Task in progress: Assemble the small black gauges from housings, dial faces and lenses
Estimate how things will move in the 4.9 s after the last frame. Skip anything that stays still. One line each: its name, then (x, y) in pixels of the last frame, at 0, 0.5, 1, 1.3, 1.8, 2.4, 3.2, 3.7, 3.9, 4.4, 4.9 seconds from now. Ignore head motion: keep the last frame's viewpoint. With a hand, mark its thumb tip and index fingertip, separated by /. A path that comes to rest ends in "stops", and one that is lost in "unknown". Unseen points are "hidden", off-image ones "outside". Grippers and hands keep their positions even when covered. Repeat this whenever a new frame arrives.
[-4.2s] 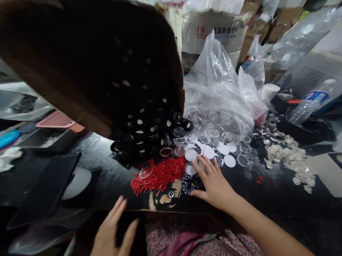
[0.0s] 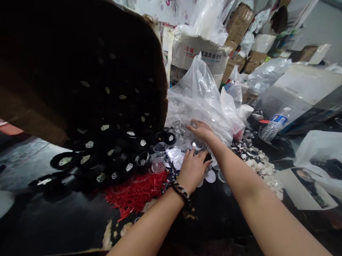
black round gauge housing: (205, 156) (191, 160) (183, 158) (186, 166) (156, 210) (163, 219) (162, 220) (112, 227) (125, 213) (148, 218) (158, 211)
black printed dial face: hidden hidden hidden (195, 176) (179, 202) (164, 218) (134, 221) (113, 224) (126, 211) (148, 217) (159, 210)
left hand: (212, 160)/(210, 152) (192, 159)/(194, 152) (180, 154)/(181, 153) (179, 162)/(183, 161) (149, 209)/(160, 198) (161, 224)/(165, 205) (165, 225)/(167, 206) (118, 227)/(119, 211) (125, 212)/(127, 200) (144, 219)/(150, 208) (156, 213)/(154, 199)
right hand: (186, 124)/(193, 119) (188, 130)/(189, 126) (198, 181)/(196, 170) (198, 180)/(194, 175) (182, 200)/(179, 195) (171, 211)/(169, 210) (166, 222)/(165, 223) (172, 198)/(172, 201) (168, 190)/(170, 190) (165, 207)/(165, 208) (169, 216)/(166, 221)

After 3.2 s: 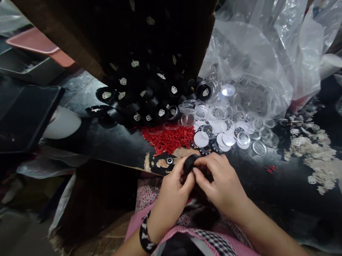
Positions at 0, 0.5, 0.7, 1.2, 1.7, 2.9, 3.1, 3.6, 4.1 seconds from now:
black round gauge housing: (191, 164) (150, 156) (160, 149) (179, 159) (188, 156) (192, 160) (193, 162) (193, 157) (191, 163)
black printed dial face: (167, 157) (150, 154) (160, 147) (179, 158) (189, 155) (194, 159) (194, 161) (193, 157) (192, 164)
clear round plastic lens: hidden hidden hidden hidden hidden hidden hidden (213, 130) (194, 164)
left hand: (193, 169)/(196, 155) (155, 157)/(154, 146) (160, 148)/(160, 139) (176, 159)/(181, 152) (187, 157)/(184, 146) (195, 166)/(193, 151) (189, 162)/(191, 153) (185, 155)/(189, 149) (194, 162)/(195, 150)
right hand: (196, 167)/(195, 168) (201, 150)/(200, 152) (197, 142)/(198, 144) (195, 155)/(195, 156) (201, 163)/(198, 166) (201, 164)/(197, 164) (199, 161)/(198, 165) (211, 135)/(213, 122) (201, 158)/(191, 152)

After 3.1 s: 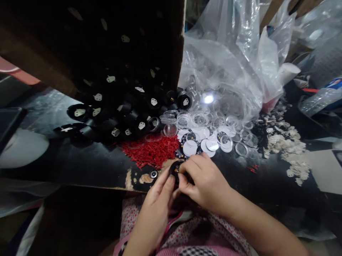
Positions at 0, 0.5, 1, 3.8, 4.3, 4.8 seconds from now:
black round gauge housing: hidden hidden hidden hidden (66, 128) (79, 131)
clear round plastic lens: hidden (197, 137) (176, 175) hidden hidden hidden
left hand: (173, 173)/(176, 163) (169, 167)/(174, 159) (178, 173)/(179, 159) (58, 202)/(54, 186) (77, 119)/(62, 115) (100, 127)/(76, 114)
right hand: (183, 171)/(182, 175) (196, 142)/(197, 129) (183, 168)/(173, 163) (199, 180)/(198, 184) unknown

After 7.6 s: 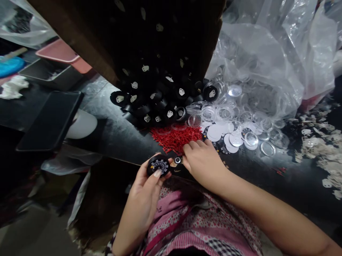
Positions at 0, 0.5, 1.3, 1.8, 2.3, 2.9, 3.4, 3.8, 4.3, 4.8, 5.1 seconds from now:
black round gauge housing: (158, 166) (179, 161) (197, 157) (195, 164) (199, 160) (208, 162) (204, 159) (204, 164) (208, 171) (191, 175) (187, 179)
black printed dial face: (159, 166) (179, 161) (198, 157) (199, 158) (200, 160) (209, 163) (204, 159) (205, 165) (199, 173) (192, 182) hidden
small red gauge needle: hidden hidden (200, 162) hidden hidden (208, 163) (204, 159) hidden hidden hidden hidden
clear round plastic lens: hidden hidden hidden hidden hidden (250, 139) (254, 142) (205, 163) (199, 173) (192, 183) hidden
left hand: (160, 167)/(158, 156) (178, 161)/(184, 153) (200, 162)/(198, 149) (196, 170)/(197, 157) (198, 167)/(196, 153) (200, 160)/(201, 152) (197, 156)/(205, 154) (205, 161)/(207, 151) (216, 174)/(215, 161) (192, 168)/(197, 169) (180, 168)/(190, 175)
right hand: (185, 155)/(187, 155) (198, 161)/(199, 161) (205, 162)/(206, 167) (205, 168)/(210, 176) (205, 162)/(202, 164) (249, 142)/(252, 130) (253, 142)/(254, 138) (215, 162)/(203, 151) (213, 152)/(215, 168) (194, 177)/(204, 176) (182, 185)/(197, 188)

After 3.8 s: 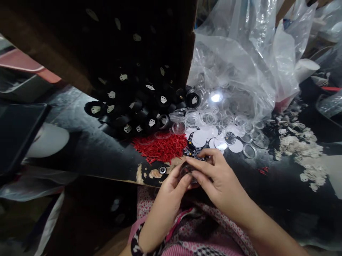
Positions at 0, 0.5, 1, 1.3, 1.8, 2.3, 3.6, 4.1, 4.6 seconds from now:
black round gauge housing: (188, 173) (193, 180) (175, 187) (170, 191) hidden hidden hidden hidden hidden
black round gauge housing: hidden hidden hidden hidden hidden (95, 142) (178, 170) (192, 156) (167, 161)
black printed dial face: (189, 174) (182, 183) (175, 194) hidden hidden hidden hidden hidden hidden
black printed dial face: hidden hidden hidden hidden hidden hidden hidden (233, 131) (187, 160)
clear round plastic lens: (188, 172) (182, 183) (175, 195) hidden hidden hidden hidden hidden hidden
left hand: (189, 170)/(192, 158) (200, 182)/(200, 168) (175, 179)/(182, 179) (161, 181)/(174, 187) (105, 193)/(108, 183) (114, 147)/(97, 134) (170, 162)/(180, 159) (183, 152)/(193, 149) (159, 162)/(166, 149)
right hand: (198, 170)/(185, 159) (196, 160)/(199, 176) (176, 189)/(188, 186) (164, 199)/(180, 200) (162, 194)/(164, 198) (167, 180)/(163, 180) (211, 148)/(211, 139) (234, 135)/(228, 133) (192, 158)/(190, 155)

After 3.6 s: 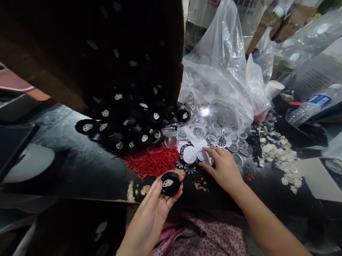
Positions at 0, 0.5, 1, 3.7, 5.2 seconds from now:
black round gauge housing: (170, 183) (183, 169) (159, 176) (170, 186) (181, 186)
black printed dial face: hidden (219, 143) (178, 173) (171, 186) hidden
left hand: (162, 177)/(172, 172) (175, 165)/(184, 161) (151, 177)/(158, 164) (167, 188)/(164, 174) (182, 191)/(182, 178)
right hand: (201, 160)/(201, 150) (220, 147)/(215, 145) (183, 171)/(181, 168) (189, 179)/(188, 182) (188, 190)/(194, 198)

